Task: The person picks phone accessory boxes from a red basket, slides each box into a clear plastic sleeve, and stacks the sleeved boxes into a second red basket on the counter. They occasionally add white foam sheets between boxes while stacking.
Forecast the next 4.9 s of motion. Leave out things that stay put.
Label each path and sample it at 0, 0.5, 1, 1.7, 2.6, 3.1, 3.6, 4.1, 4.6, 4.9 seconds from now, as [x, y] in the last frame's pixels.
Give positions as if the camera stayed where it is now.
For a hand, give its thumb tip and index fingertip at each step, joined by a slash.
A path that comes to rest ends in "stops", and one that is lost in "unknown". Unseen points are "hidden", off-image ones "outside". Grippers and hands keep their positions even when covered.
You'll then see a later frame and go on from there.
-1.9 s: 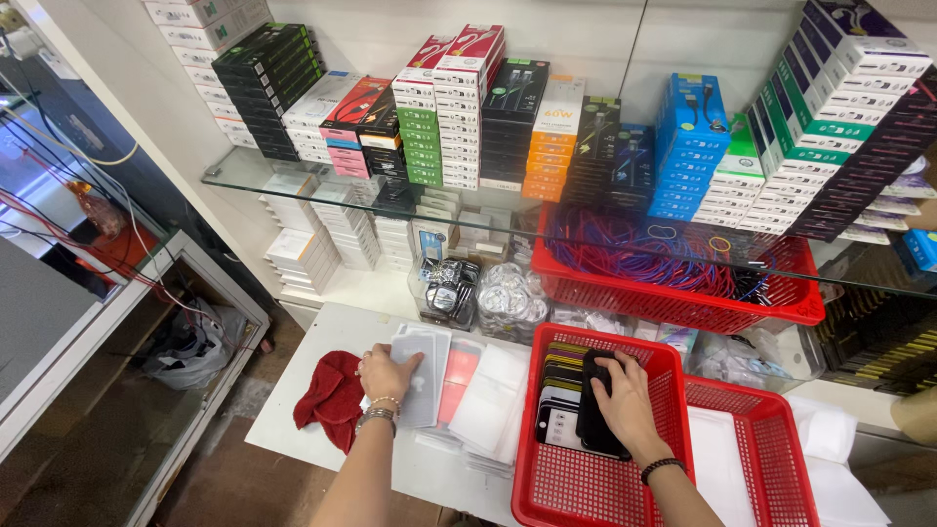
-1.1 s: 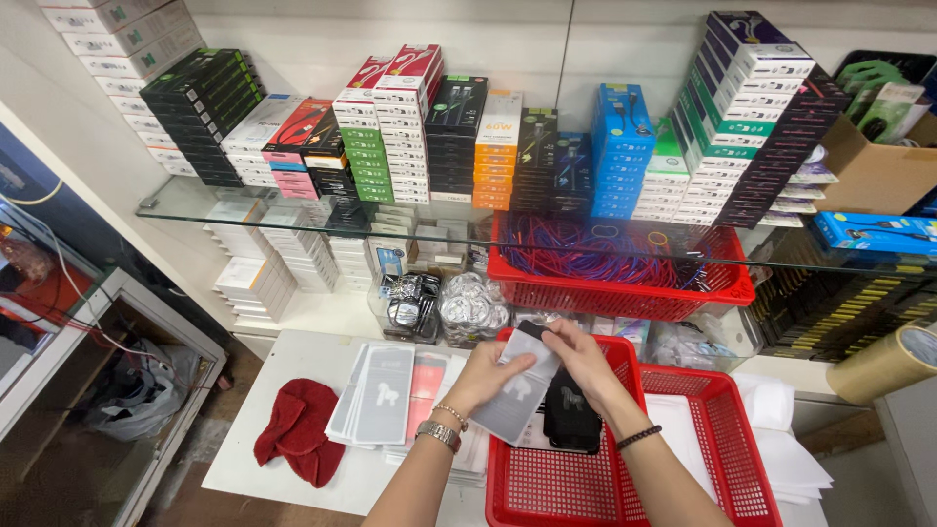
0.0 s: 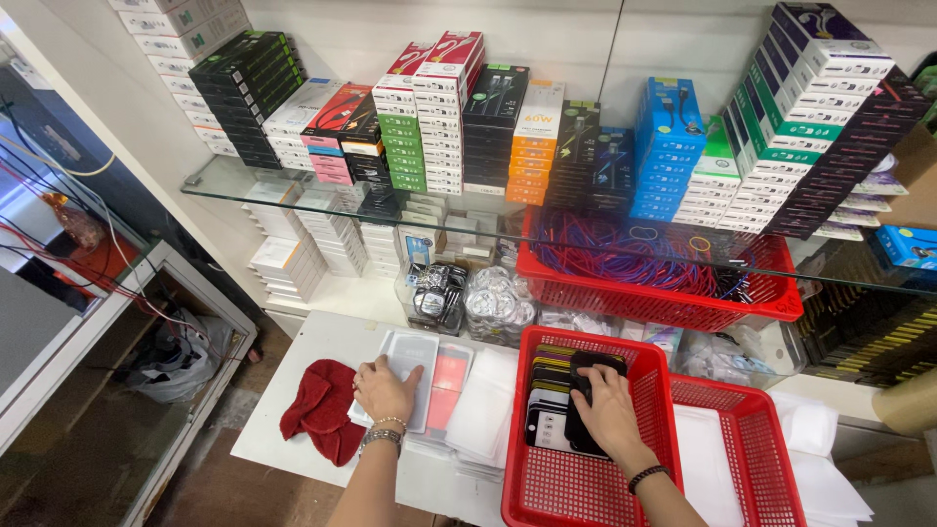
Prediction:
black screen protector: [408, 378] [397, 378] [422, 362] [564, 364] [588, 397] [593, 404] [593, 404] [593, 404] hidden hidden
black screen protector: hidden hidden hidden [379, 373] [379, 373] [387, 347] [535, 331] [607, 318] [589, 398] [586, 403]
translucent white sleeve: [408, 378] [397, 378] [422, 362] [551, 379] [485, 411] [485, 411] [485, 411] hidden hidden hidden
translucent white sleeve: hidden hidden hidden [379, 373] [379, 373] [387, 347] [537, 333] [533, 399] [481, 416] [481, 416]
left hand: [420, 366]/[385, 349] [414, 357]/[362, 346] [423, 330]/[410, 325] [560, 355]/[553, 352] [456, 372]/[423, 336] [418, 343]/[357, 323] [534, 305]/[539, 310] [540, 372]/[537, 372] [477, 372]/[444, 326] [418, 366]/[377, 343]
right hand: [572, 394]/[581, 371] [554, 374]/[555, 363] [523, 374]/[524, 357] [593, 319]/[590, 324] [590, 392]/[595, 365] [557, 367]/[563, 352] [547, 365]/[540, 347] [641, 289]/[636, 280] [589, 389]/[601, 360] [586, 380]/[595, 358]

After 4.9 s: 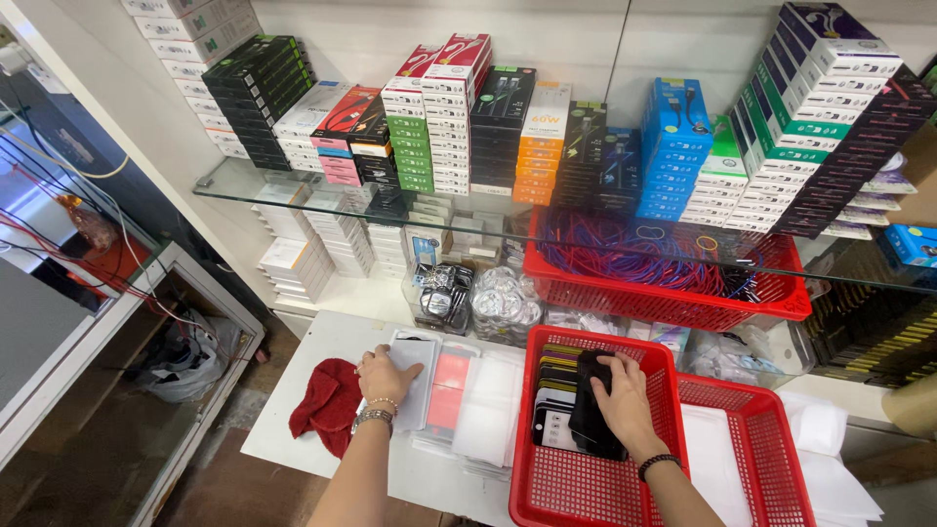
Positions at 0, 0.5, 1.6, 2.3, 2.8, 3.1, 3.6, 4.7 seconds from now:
black screen protector: [410, 381] [491, 369] [597, 399] [601, 399] [601, 399] hidden hidden hidden
black screen protector: hidden hidden [400, 381] [480, 332] [553, 357] [617, 355] [596, 400] [614, 412]
black screen protector: hidden hidden hidden hidden [402, 377] [402, 377] [406, 373] [447, 320]
translucent white sleeve: [410, 381] [489, 371] [490, 423] [490, 423] [490, 423] hidden hidden hidden
translucent white sleeve: hidden hidden [400, 381] [480, 332] [539, 376] [483, 380] [487, 409] [487, 409]
translucent white sleeve: hidden hidden hidden hidden [402, 377] [402, 377] [406, 372] [448, 320]
left hand: [425, 366]/[384, 343] [501, 345]/[504, 341] [472, 359]/[433, 322] [473, 300]/[479, 304] [555, 355]/[554, 360] [497, 353]/[492, 351] [428, 367]/[380, 344] [437, 298]/[435, 292]
right hand: [592, 380]/[602, 358] [543, 334]/[537, 327] [608, 396]/[616, 369] [515, 376]/[511, 368] [589, 309]/[584, 311] [632, 312]/[636, 302] [604, 381]/[620, 353] [531, 361]/[535, 343]

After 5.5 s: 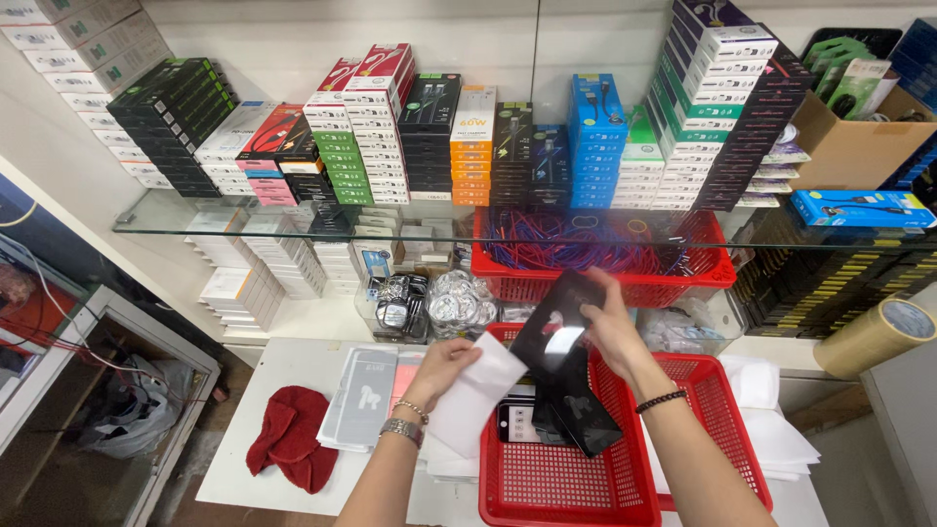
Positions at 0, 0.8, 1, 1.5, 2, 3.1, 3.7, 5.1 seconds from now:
black screen protector: [558, 322] [561, 391] [564, 398] [572, 390] hidden hidden hidden hidden
black screen protector: [366, 398] [370, 390] [370, 389] [478, 339] [569, 360] hidden hidden hidden
translucent white sleeve: [473, 394] [454, 420] [454, 420] [454, 420] hidden hidden hidden hidden
translucent white sleeve: [366, 398] [370, 390] [370, 389] [477, 351] [453, 403] [446, 404] stops
bundle of black screen protectors: hidden hidden hidden hidden hidden [561, 354] [550, 356] [528, 352]
left hand: [481, 351]/[483, 355] [396, 390]/[343, 372] [384, 365]/[366, 363] [476, 335]/[482, 333] [456, 379]/[434, 379] [561, 371]/[550, 348] [561, 360]/[530, 320] [516, 319]/[517, 328]
right hand: [587, 301]/[598, 268] [551, 371]/[557, 348] [536, 362]/[540, 345] [494, 361]/[494, 355] [574, 303]/[577, 296] [571, 357]/[575, 331] [563, 371]/[570, 334] [555, 385]/[560, 325]

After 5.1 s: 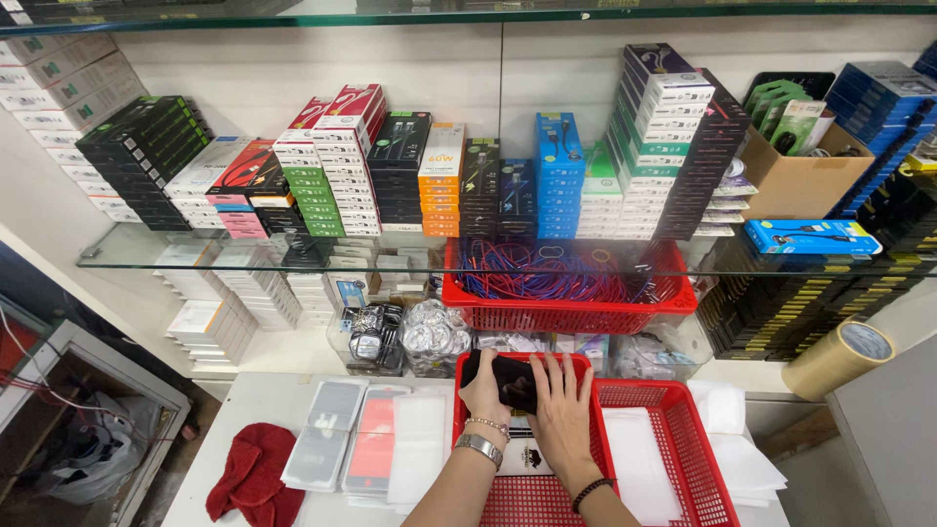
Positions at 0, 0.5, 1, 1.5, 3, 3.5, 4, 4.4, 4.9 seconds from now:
bundle of black screen protectors: [505, 382] [539, 374] [519, 372] [507, 386] [509, 372] [504, 410] [508, 392] [514, 426] [523, 454]
yellow rubber band: [602, 256] [602, 256] [602, 256] hidden hidden [557, 393] [535, 393] [529, 411] hidden
left hand: [492, 349]/[494, 358] [533, 358]/[541, 359] [521, 359]/[535, 379] [513, 376]/[525, 389] [494, 358]/[535, 359] [510, 409]/[536, 407] [520, 393]/[528, 383] [539, 437]/[526, 429] [510, 450]/[510, 421]
right hand: [532, 415]/[535, 355] [526, 407]/[538, 382] [567, 281]/[570, 270] [553, 263]/[557, 265] [547, 351]/[554, 351] [590, 326]/[561, 337] [556, 377]/[556, 404] [569, 410]/[541, 372] [543, 471]/[538, 452]

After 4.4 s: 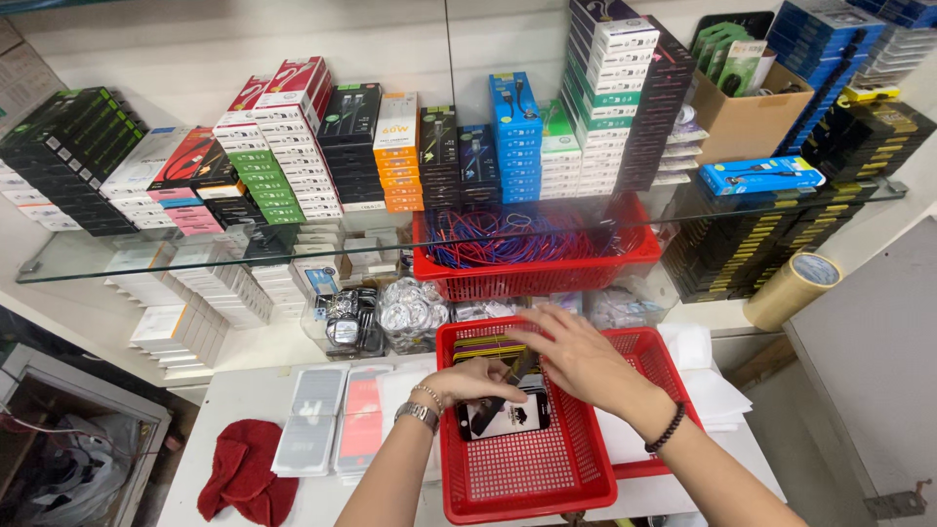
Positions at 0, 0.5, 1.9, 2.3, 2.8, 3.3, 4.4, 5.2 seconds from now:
bundle of black screen protectors: [501, 391] [510, 417] [500, 430] stops
stack of empty white sleeves: hidden hidden [436, 414] [436, 414] [449, 342] [585, 324] [624, 404] [624, 404]
stack of sleeved screen protectors: [310, 419] [310, 419] [310, 419] [310, 419] [310, 419] [310, 419] [324, 416] [370, 387]
left hand: [525, 398]/[513, 393] [500, 415]/[497, 388] [447, 403]/[402, 388] [447, 401]/[408, 388] [448, 352]/[431, 330] [549, 356]/[532, 324] [362, 406]/[299, 394] [370, 355]/[381, 357]
right hand: [551, 368]/[520, 336] [534, 430]/[528, 413] [469, 390]/[465, 372] [473, 388]/[470, 372] [464, 352]/[465, 318] [596, 337]/[600, 317] [460, 367]/[458, 340] [391, 387]/[392, 375]

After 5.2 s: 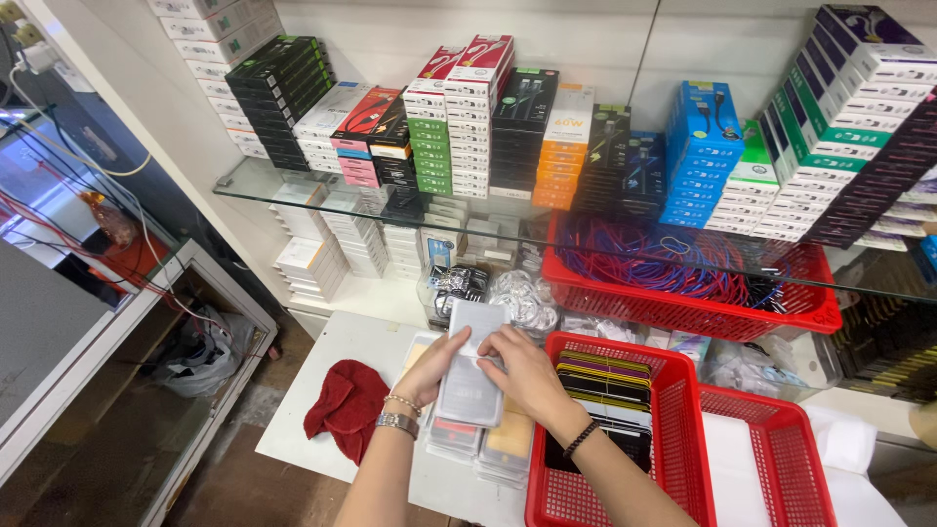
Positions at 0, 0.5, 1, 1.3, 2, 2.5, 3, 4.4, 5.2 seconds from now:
stack of sleeved screen protectors: [473, 363] [499, 348] [522, 360] [549, 372] [460, 384] [510, 380] [503, 361] [448, 390] [448, 390]
black screen protector: hidden hidden hidden hidden hidden hidden hidden [634, 326] [617, 399]
translucent white sleeve: hidden hidden hidden hidden hidden hidden hidden [539, 405] [510, 412]
thin pale rubber band: [474, 356] hidden hidden hidden [704, 238] [704, 238] [704, 238] hidden hidden
left hand: [468, 330]/[474, 333] [477, 317]/[486, 322] [521, 338]/[515, 332] [546, 356]/[539, 344] [469, 372]/[463, 352] [497, 350]/[467, 301] [493, 357]/[483, 345] [548, 371]/[551, 368] [521, 375]/[493, 328]
right hand: [484, 367]/[486, 356] [532, 396]/[546, 387] [666, 259]/[666, 256] [686, 240]/[691, 231] [572, 359]/[565, 347] [532, 368]/[535, 355] [524, 377]/[527, 374] [675, 316]/[665, 309] [599, 388]/[617, 359]

